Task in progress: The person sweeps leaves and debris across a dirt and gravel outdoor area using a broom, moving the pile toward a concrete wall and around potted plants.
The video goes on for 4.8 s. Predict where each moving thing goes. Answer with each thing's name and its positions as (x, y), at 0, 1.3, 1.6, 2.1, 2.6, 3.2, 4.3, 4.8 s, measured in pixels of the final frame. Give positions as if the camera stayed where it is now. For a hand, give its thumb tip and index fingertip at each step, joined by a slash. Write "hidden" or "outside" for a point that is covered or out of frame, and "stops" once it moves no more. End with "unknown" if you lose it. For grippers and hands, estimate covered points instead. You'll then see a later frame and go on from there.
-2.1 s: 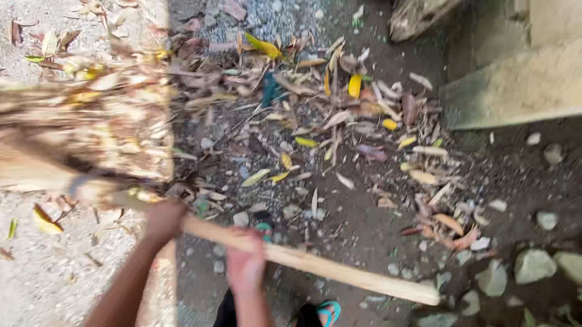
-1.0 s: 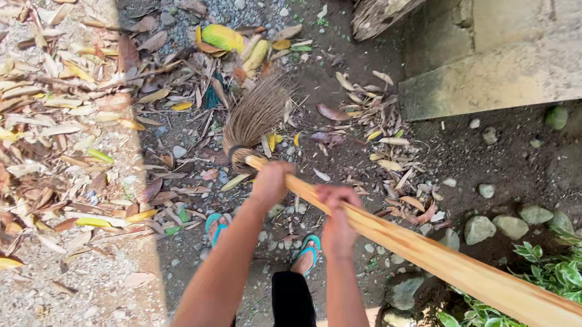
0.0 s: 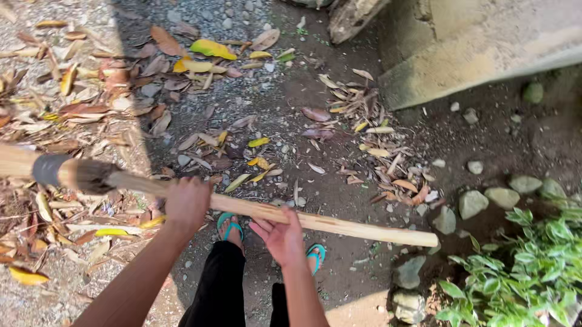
stick broom with wooden handle: (145, 185) (386, 270) (501, 298) (424, 280) (419, 253) (527, 255) (503, 232) (553, 203)
left hand: (202, 197)/(205, 193) (382, 252)/(367, 231) (383, 255)/(372, 234) (388, 247)/(375, 227) (397, 265)/(393, 245) (449, 235)/(436, 231) (462, 201)/(460, 199) (477, 212)/(467, 211)
right hand: (284, 207)/(265, 211) outside outside outside (435, 323)/(433, 308) (524, 316)/(522, 305) (501, 256)/(503, 256) (542, 220)/(546, 221)

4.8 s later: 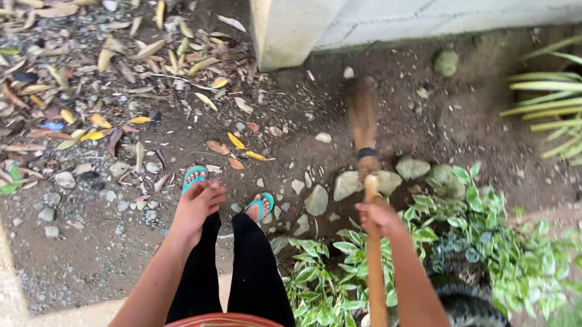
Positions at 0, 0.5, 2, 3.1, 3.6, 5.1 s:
stick broom with wooden handle: (371, 186) (347, 193) (340, 180) (191, 212) (107, 213) (111, 282)
left hand: (214, 185)/(217, 183) (201, 187)/(205, 183) (213, 195)/(217, 194) (177, 211)/(186, 222) (103, 209)/(110, 207) (94, 284)/(110, 282)
right hand: (355, 205)/(361, 207) (342, 232)/(349, 222) (338, 210)/(347, 200) (175, 257)/(179, 251) (87, 250)/(96, 249) outside/(115, 325)

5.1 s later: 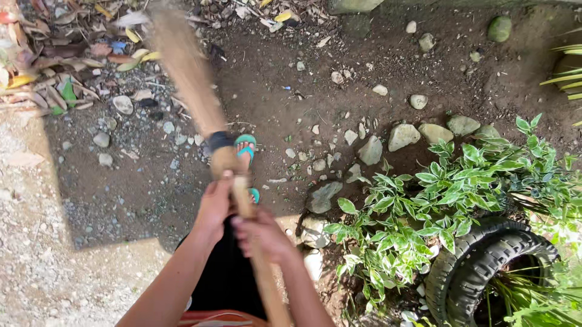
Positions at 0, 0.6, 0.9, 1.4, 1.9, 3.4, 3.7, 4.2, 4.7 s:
stick broom with wooden handle: (235, 177) (301, 108) (363, 161) (345, 149) (281, 129) (383, 128) (432, 124) (363, 65) (211, 19)
left hand: (219, 176)/(223, 183) (242, 100)/(244, 103) (255, 86)/(259, 89) (265, 104)/(266, 109) (256, 151)/(258, 155) (322, 97)/(319, 99) (326, 107)/(325, 110) (385, 90)/(391, 92) (234, 30)/(237, 34)
right hand: (237, 224)/(241, 217) (294, 138)/(293, 141) (342, 186)/(339, 187) (330, 183)/(329, 179) (273, 163)/(275, 161) (378, 165)/(374, 163) (424, 143)/(420, 145) (383, 96)/(374, 92) (227, 41)/(223, 42)

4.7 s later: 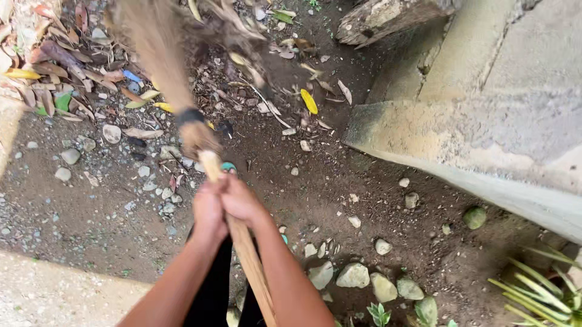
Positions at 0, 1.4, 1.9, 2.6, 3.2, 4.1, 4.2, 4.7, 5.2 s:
stick broom with wooden handle: (209, 162) (309, 171) (296, 208) (373, 162) outside (43, 20) outside outside outside
left hand: (224, 182)/(227, 181) (329, 191)/(329, 190) (309, 218)/(315, 217) (368, 182)/(368, 182) outside (64, 35)/(72, 38) outside outside outside
right hand: (211, 191)/(209, 185) (318, 198)/(313, 193) (309, 232)/(303, 231) (380, 185)/(375, 187) outside (61, 43)/(73, 48) outside/(13, 3) (220, 54)/(227, 49) outside

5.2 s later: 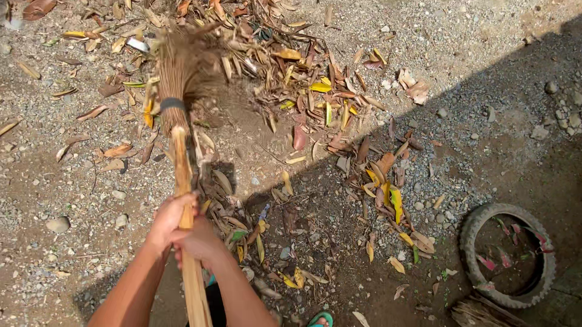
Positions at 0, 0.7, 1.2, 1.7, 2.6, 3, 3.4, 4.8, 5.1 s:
stick broom with wooden handle: (182, 154) (295, 184) (140, 78) outside outside outside outside (476, 320) outside
left hand: (197, 196)/(196, 203) (300, 267)/(296, 274) (155, 131)/(164, 134) outside outside outside outside outside outside
right hand: (176, 241)/(180, 233) (267, 307)/(269, 301) (162, 236)/(182, 200) outside outside outside outside outside outside

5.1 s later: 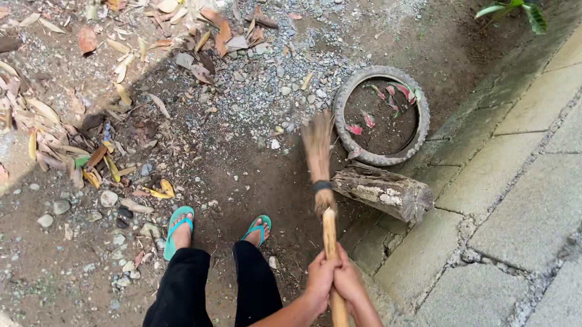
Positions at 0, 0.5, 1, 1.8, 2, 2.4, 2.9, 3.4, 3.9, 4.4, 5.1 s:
stick broom with wooden handle: (327, 213) (310, 183) (259, 152) (143, 17) (172, 96) outside (178, 138) (231, 142) (227, 192) (166, 21) outside
left hand: (337, 262)/(337, 252) (311, 232)/(304, 229) (252, 192)/(254, 190) (187, 87)/(187, 85) (194, 106)/(194, 108) (235, 93)/(234, 94) (191, 121)/(199, 143) (279, 223)/(277, 219) (260, 210)/(256, 206) (301, 217)/(296, 212) (301, 162)/(299, 157)
right hand: (319, 263)/(326, 238) (316, 240)/(323, 213) (269, 201)/(277, 175) (218, 73)/(192, 31) (233, 85)/(216, 75) outside (250, 105)/(207, 99) (265, 119)/(271, 120) (268, 171)/(279, 168) (209, 31)/(222, 22) outside

